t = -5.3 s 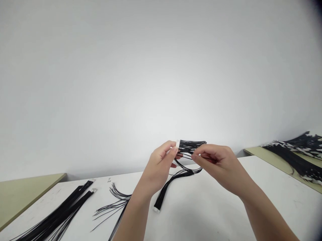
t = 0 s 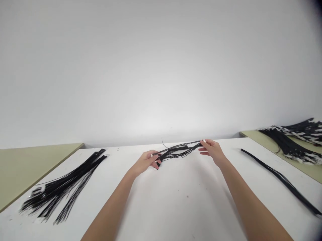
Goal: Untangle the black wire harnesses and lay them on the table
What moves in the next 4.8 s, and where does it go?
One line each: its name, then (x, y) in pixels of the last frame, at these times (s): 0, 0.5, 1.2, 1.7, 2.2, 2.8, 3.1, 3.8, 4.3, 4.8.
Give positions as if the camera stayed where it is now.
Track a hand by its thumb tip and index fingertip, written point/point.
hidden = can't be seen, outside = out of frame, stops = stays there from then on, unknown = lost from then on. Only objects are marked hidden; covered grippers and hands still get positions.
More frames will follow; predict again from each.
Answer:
black wire harness with loose strands: (178, 151) (175, 153) (171, 159) (169, 158) (172, 159) (159, 161) (161, 160) (166, 165) (155, 159) (158, 161)
flat black wire harness: (170, 150) (170, 150) (170, 150) (170, 150) (170, 150) (170, 150) (170, 150) (170, 150) (170, 150) (162, 152)
left hand: (159, 155)/(160, 156) (155, 151)/(152, 154) (156, 175)/(152, 174) (148, 156)/(145, 156) (154, 155)/(153, 158) (166, 165)/(167, 160) (170, 169)/(172, 165) (157, 158)/(158, 157) (134, 147)/(145, 167) (150, 157)/(151, 160)
right hand: (200, 142)/(199, 143) (196, 147)/(197, 149) (198, 144)/(198, 145) (201, 140)/(200, 141) (201, 142)/(200, 143) (173, 168)/(169, 158) (171, 170)/(170, 162) (179, 160)/(183, 162) (178, 153)/(178, 152) (175, 161)/(177, 157)

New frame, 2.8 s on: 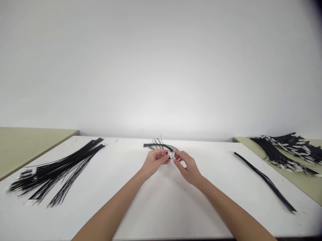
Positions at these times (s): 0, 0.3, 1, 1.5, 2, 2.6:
black wire harness with loose strands: (169, 150) (170, 150) (173, 155) (161, 149) (163, 153) (169, 161)
flat black wire harness: (157, 145) (157, 145) (157, 145) (157, 145) (162, 146) (166, 157)
left hand: (170, 156)/(170, 152) (174, 161)/(175, 158) (162, 150)/(162, 149) (139, 137)/(148, 158) (154, 148)/(153, 152) (163, 163)/(165, 155)
right hand: (176, 160)/(173, 151) (174, 162)/(173, 155) (184, 153)/(186, 155) (181, 147)/(180, 147) (175, 155)/(176, 152) (173, 161)/(171, 158)

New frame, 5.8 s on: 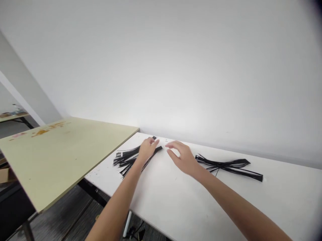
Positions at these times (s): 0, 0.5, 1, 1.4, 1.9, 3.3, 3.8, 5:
black wire harness with loose strands: (231, 170) (231, 170) (231, 170) (222, 157) (234, 147) stops
flat black wire harness: (224, 164) (224, 164) (224, 164) (220, 155) (236, 146) stops
branched black wire harness with white connectors: (138, 149) (137, 143) (138, 102) (191, 115) (198, 120) (233, 122) (251, 142) (244, 143)
left hand: (159, 138)/(157, 146) (147, 136)/(144, 137) (142, 94)/(140, 98) (189, 98)/(193, 103) (202, 102)/(198, 110) (231, 111)/(231, 112) (264, 121)/(253, 122) (248, 112)/(246, 121)

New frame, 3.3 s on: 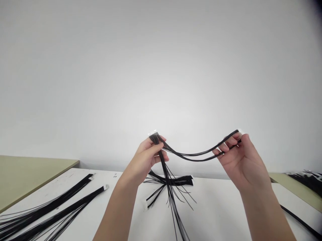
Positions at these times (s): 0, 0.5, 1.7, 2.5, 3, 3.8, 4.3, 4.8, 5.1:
branched black wire harness with white connectors: (166, 153) (180, 175) (175, 177) (174, 182) (178, 180) (184, 174) (180, 177) (181, 180) (177, 174)
left hand: (163, 141)/(165, 142) (186, 151)/(182, 152) (175, 142)/(176, 151) (181, 145)/(178, 153) (177, 143)/(176, 153) (174, 142)/(176, 152) (178, 146)/(177, 156) (181, 155)/(178, 167) (175, 150)/(174, 162)
right hand: (241, 133)/(235, 141) (191, 151)/(196, 164) (179, 170)/(178, 182) (168, 192)/(172, 185) (175, 183)/(183, 186) (181, 164)/(181, 166) (192, 155)/(197, 159) (194, 158)/(200, 161) (191, 159)/(193, 158)

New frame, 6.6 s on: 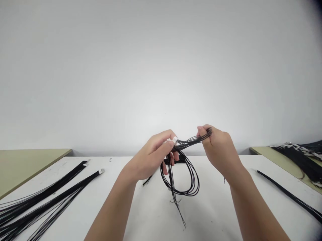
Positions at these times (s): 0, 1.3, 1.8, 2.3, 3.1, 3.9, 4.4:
branched black wire harness with white connectors: (181, 154) (168, 136) (169, 145) (173, 145) (177, 147) (181, 152) (180, 151)
left hand: (176, 140)/(176, 152) (147, 118)/(156, 127) (150, 119)/(160, 128) (156, 120)/(165, 128) (162, 124)/(169, 133) (164, 123)/(172, 136) (166, 125)/(178, 136)
right hand: (200, 128)/(199, 140) (174, 166)/(187, 179) (170, 146)/(168, 154) (177, 145)/(176, 146) (216, 127)/(218, 122) (191, 138)/(190, 142) (193, 137)/(189, 139)

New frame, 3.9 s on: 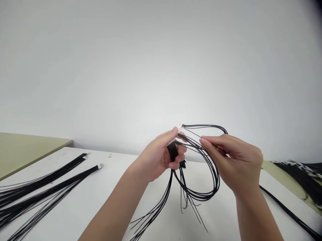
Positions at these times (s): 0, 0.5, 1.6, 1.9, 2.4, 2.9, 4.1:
branched black wire harness with white connectors: (195, 157) (193, 157) (195, 165) (189, 149) (185, 143) (186, 141) (191, 144)
left hand: (179, 126)/(186, 140) (181, 128)/(191, 141) (189, 133)/(197, 146) (175, 124)/(184, 132) (169, 121)/(178, 125) (165, 121)/(175, 124) (169, 122)/(181, 127)
right hand: (205, 144)/(205, 149) (208, 144)/(204, 145) (203, 141)/(199, 142) (196, 144)/(205, 126) (197, 142)/(207, 136) (182, 159)/(182, 164) (192, 146)/(195, 153)

